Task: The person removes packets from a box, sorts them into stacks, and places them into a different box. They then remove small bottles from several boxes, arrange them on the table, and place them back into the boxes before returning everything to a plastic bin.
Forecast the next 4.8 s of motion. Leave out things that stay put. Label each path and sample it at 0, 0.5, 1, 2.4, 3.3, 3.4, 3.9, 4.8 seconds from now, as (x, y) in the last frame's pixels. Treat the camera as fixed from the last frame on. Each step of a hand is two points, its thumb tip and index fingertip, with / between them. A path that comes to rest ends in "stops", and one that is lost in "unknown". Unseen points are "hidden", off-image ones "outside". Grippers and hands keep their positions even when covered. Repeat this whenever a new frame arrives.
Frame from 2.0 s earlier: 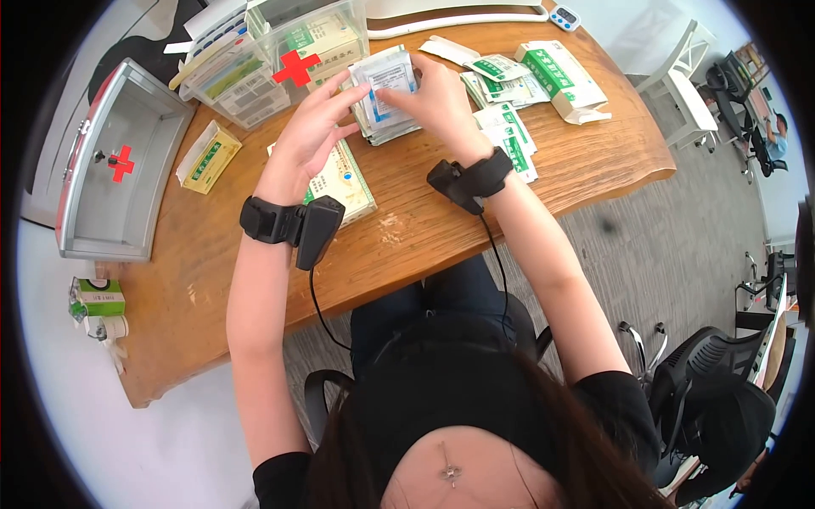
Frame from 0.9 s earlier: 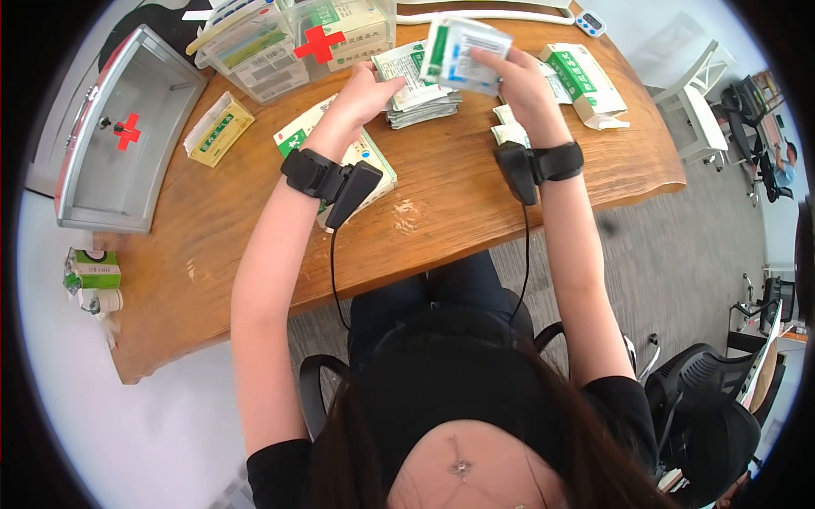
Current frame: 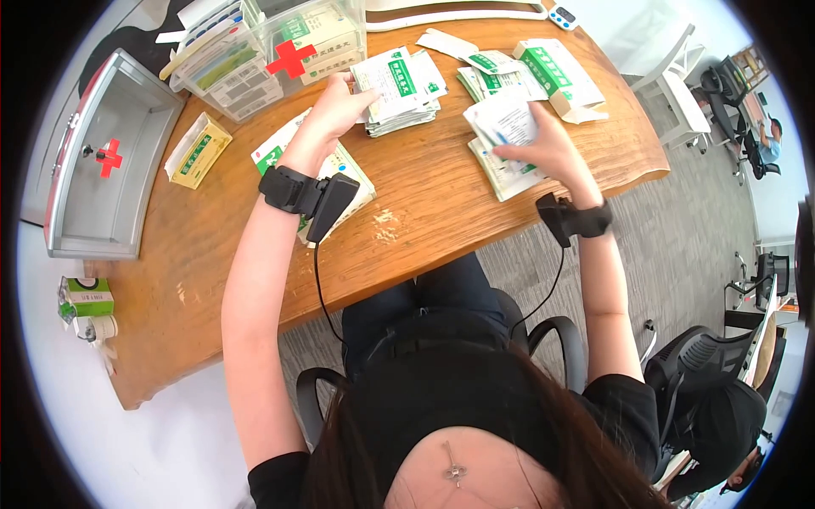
thick stack of medicine packets: (400, 92) (401, 91) (397, 91) (401, 92) (429, 114) (433, 120) (432, 128) (431, 120)
few blue and green packets: (504, 125) (511, 67) (510, 64) (510, 64) hidden hidden hidden hidden
left hand: (381, 89)/(359, 80) (385, 86)/(354, 73) (390, 85)/(363, 70) (391, 80)/(340, 63) (423, 132)/(383, 61) (425, 139)/(390, 63) (411, 169)/(389, 99) (411, 162)/(394, 100)
right hand: (496, 147)/(525, 101) (499, 70)/(536, 41) (408, 82)/(436, 81) (416, 65)/(437, 55) (428, 128)/(437, 65) (432, 136)/(439, 61) (444, 156)/(431, 72) (440, 161)/(428, 96)

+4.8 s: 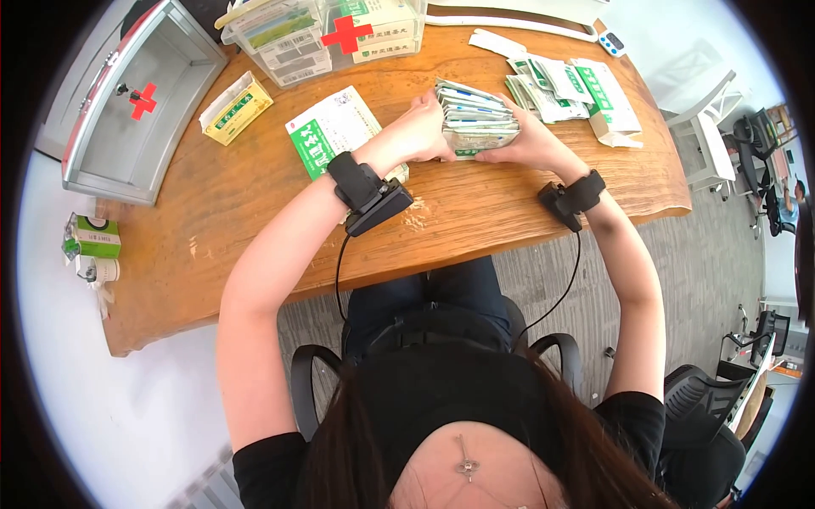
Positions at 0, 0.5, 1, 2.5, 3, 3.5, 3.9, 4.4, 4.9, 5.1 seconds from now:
green and white medicine box: (339, 137) (339, 137) (339, 137) (362, 148) (354, 139) (362, 107) (373, 109) (357, 122) (339, 128) (339, 129)
thick stack of medicine packets: (476, 118) (481, 100) (478, 89) (472, 121) (470, 141) (480, 134) (461, 29) (397, 57) (393, 64) (396, 70)
left hand: (450, 156)/(443, 93) (463, 139)/(448, 83) (320, 106)/(293, 87) (328, 112)/(329, 115) (324, 106)/(325, 105) (354, 123)/(350, 109) (368, 117)/(364, 100) (364, 119)/(348, 103) (355, 124)/(335, 108) (354, 128)/(336, 109)
right hand: (479, 159)/(477, 95) (478, 141)/(480, 84) (476, 104)/(468, 79) (476, 135)/(472, 87) (477, 153)/(478, 118) (488, 152)/(484, 111) (444, 33)/(441, 8) (396, 89)/(405, 30) (406, 93)/(383, 33) (407, 94)/(377, 41)

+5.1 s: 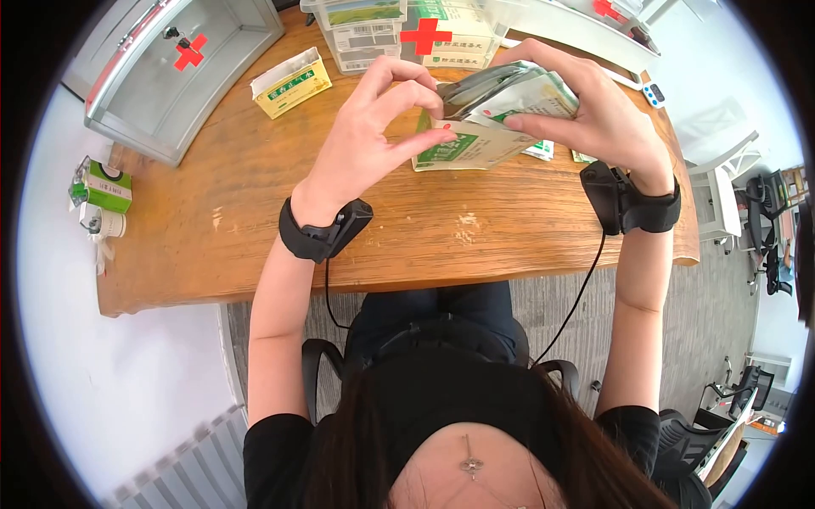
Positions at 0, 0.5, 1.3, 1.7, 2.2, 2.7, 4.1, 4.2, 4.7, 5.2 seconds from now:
green and white medicine box: (469, 141) (459, 149) (465, 154) (478, 149) (483, 154) (482, 149) (504, 134) (505, 135) (486, 125) (479, 137)
thick stack of medicine packets: (507, 94) (493, 114) (487, 117) (499, 113) (493, 128) (488, 129) hidden hidden hidden hidden
small stack of green-white packets: (541, 150) hidden hidden hidden hidden hidden (527, 141) (528, 140) (612, 72) (483, 75)
left hand: (446, 136)/(436, 114) (445, 141)/(431, 118) (453, 131)/(449, 83) (459, 135)/(451, 91) (457, 147)/(450, 107) (457, 128)/(474, 93) (490, 140)/(481, 126) (488, 148)/(479, 134) (469, 122)/(468, 32) (468, 127)/(446, 26)
right hand: (511, 120)/(496, 61) (506, 128)/(480, 81) (495, 131)/(469, 81) (521, 138)/(510, 77) (523, 151)/(516, 111) (514, 136)/(509, 102) (523, 150)/(529, 107) (522, 151)/(530, 106) (606, 81)/(617, 40) (501, 100)/(506, 58)

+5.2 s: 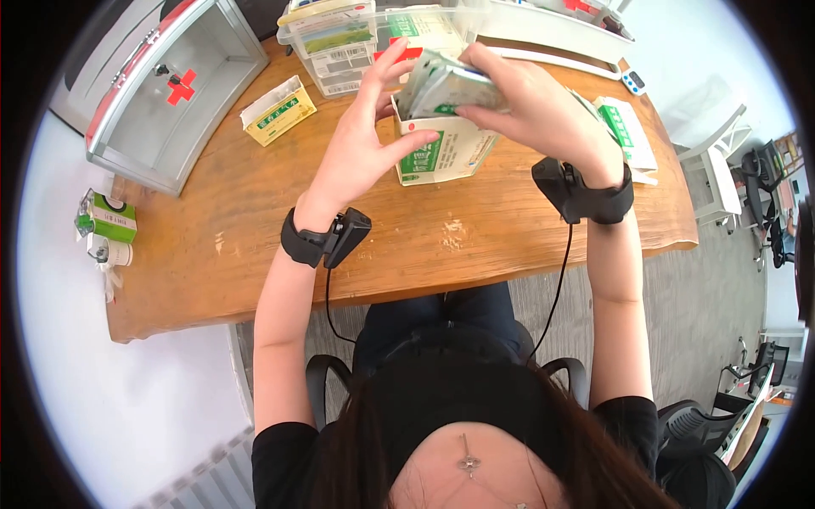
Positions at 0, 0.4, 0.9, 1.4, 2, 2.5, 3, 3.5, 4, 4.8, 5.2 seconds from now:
green and white medicine box: (446, 145) (439, 142) (444, 138) (442, 133) (424, 131) (410, 136) (402, 132) stops
small stack of green-white packets: (448, 87) (434, 107) hidden hidden hidden hidden hidden hidden hidden hidden hidden
loose bunch of green-white packets: hidden hidden (588, 125) (588, 125) (588, 125) (588, 125) (565, 126) (557, 133) (524, 142) (526, 136) (516, 127)
left hand: (437, 137)/(405, 45) (431, 134)/(426, 60) (432, 126)/(438, 112) (415, 97)/(413, 64) (418, 152)/(387, 107) (384, 190)/(418, 141) (379, 185)/(408, 137) (513, 151)/(496, 110) (520, 124)/(520, 126) (523, 131)/(521, 117) (502, 119)/(507, 109)
right hand: (465, 107)/(465, 67) (473, 100)/(460, 80) (471, 123)/(472, 102) (465, 95)/(457, 69) (442, 108)/(457, 90) (478, 121)/(473, 90) (558, 129)/(578, 112) (575, 119)/(588, 117) (529, 139)/(546, 127) (558, 129)/(565, 118) (569, 117)/(557, 108)

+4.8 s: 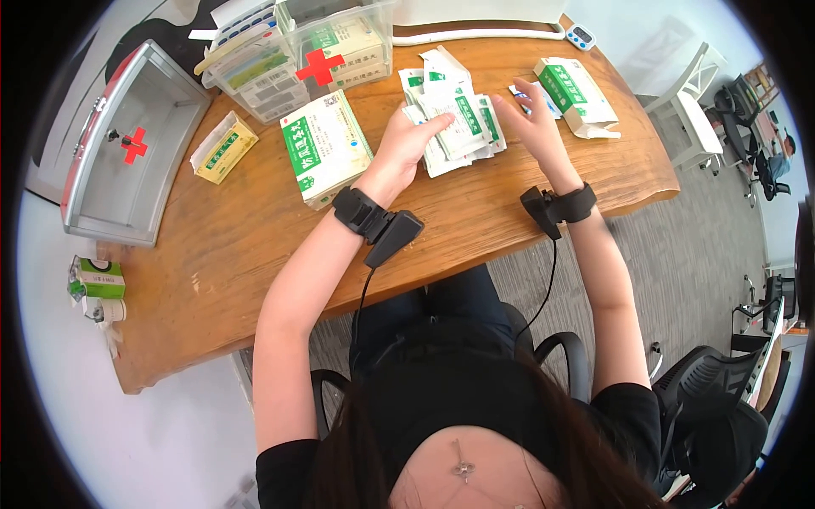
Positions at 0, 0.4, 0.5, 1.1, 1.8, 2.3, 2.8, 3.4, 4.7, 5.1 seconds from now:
loose bunch of green-white packets: (452, 117) (432, 111) (436, 112) (424, 124) (444, 122) (445, 134) stops
left hand: (452, 112)/(451, 98) (421, 106)/(430, 95) (418, 110)/(430, 100) (431, 116)/(430, 102) (452, 152)/(421, 94) (456, 170)/(400, 88) (454, 168)/(412, 87) (454, 172)/(420, 94) stops
right hand: (491, 101)/(502, 88) (496, 86)/(486, 80) (510, 76)/(505, 68) (440, 114)/(454, 99) (459, 143)/(459, 84) (453, 157)/(453, 72) (456, 120)/(446, 106) (454, 114)/(454, 107) (468, 121)/(465, 113) (468, 136)/(469, 130)

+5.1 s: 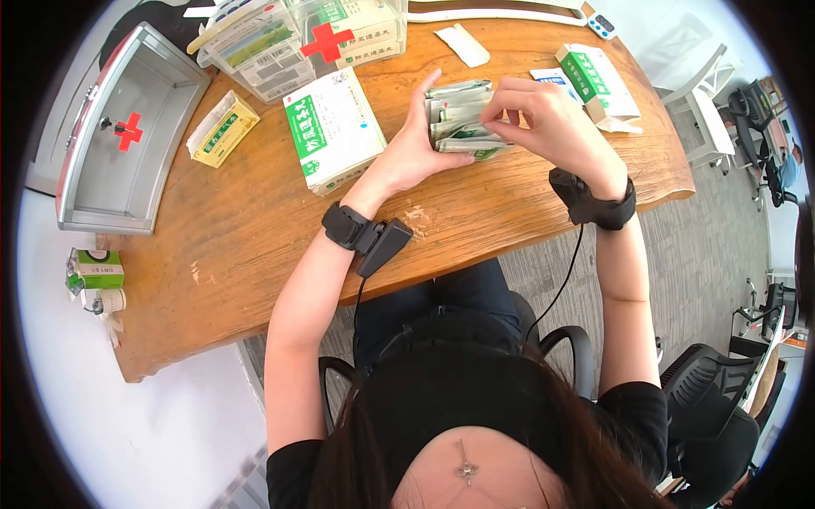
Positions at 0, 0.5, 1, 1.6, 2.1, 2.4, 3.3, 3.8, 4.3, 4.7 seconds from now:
blue and white sachet: hidden hidden hidden (519, 152) (525, 167) (528, 176) stops
right hand: (492, 124)/(494, 116) (505, 123)/(508, 119) (497, 136)/(486, 110) (497, 116)/(504, 105) (493, 115)/(484, 102) (506, 108)/(493, 92) (508, 109)/(489, 94) (523, 110)/(516, 101) (525, 116)/(523, 115) (500, 133)/(498, 132)

